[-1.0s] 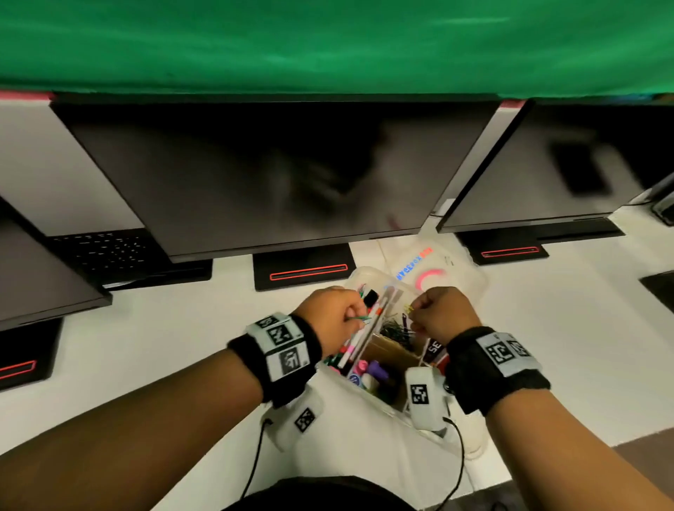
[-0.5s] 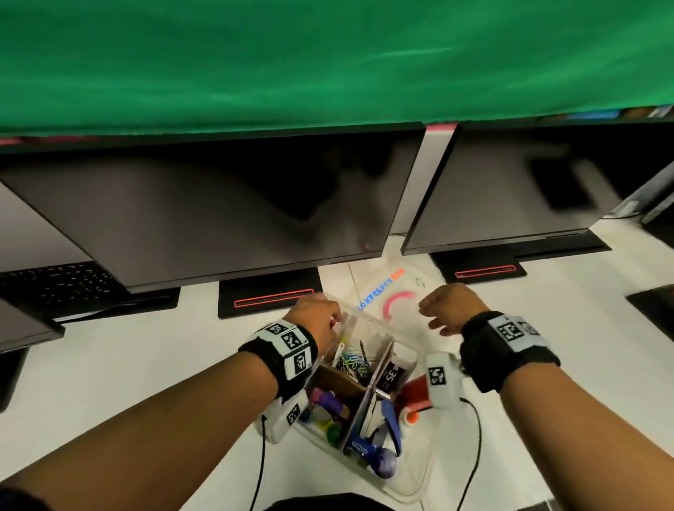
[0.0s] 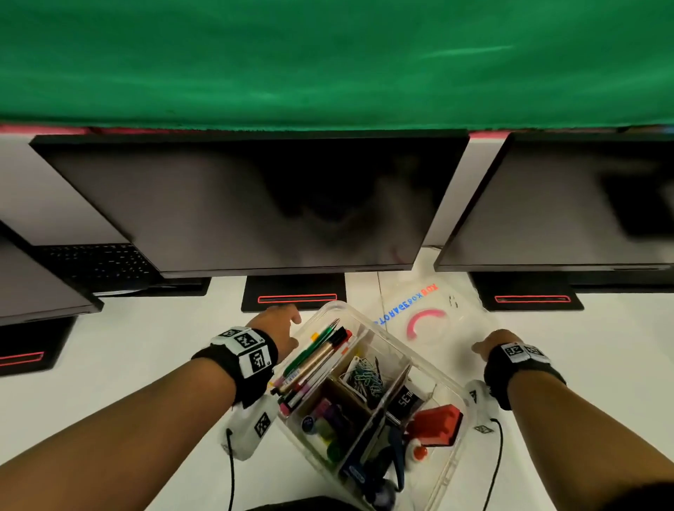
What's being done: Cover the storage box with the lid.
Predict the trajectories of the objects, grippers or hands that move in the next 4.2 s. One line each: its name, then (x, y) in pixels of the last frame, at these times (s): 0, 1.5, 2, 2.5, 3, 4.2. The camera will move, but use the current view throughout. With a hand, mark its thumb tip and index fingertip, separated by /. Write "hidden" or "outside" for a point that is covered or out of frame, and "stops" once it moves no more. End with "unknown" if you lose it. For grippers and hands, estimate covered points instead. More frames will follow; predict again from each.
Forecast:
clear storage box with stationery: (369, 409) (274, 381) (221, 391) (221, 391) (221, 391) (240, 378)
clear lid with pink handle: (430, 322) (436, 337) (300, 371) (265, 390) (271, 374) (280, 366)
left hand: (296, 339)/(300, 321) (243, 364)/(250, 320) (202, 442)/(250, 364) (174, 341)/(193, 328) (187, 325)/(192, 317) (196, 345)/(181, 341)
right hand: (474, 353)/(486, 349) (450, 319)/(452, 302) (312, 275)/(317, 273) (283, 316)/(285, 311) (310, 382)/(348, 362) (350, 375)/(363, 370)

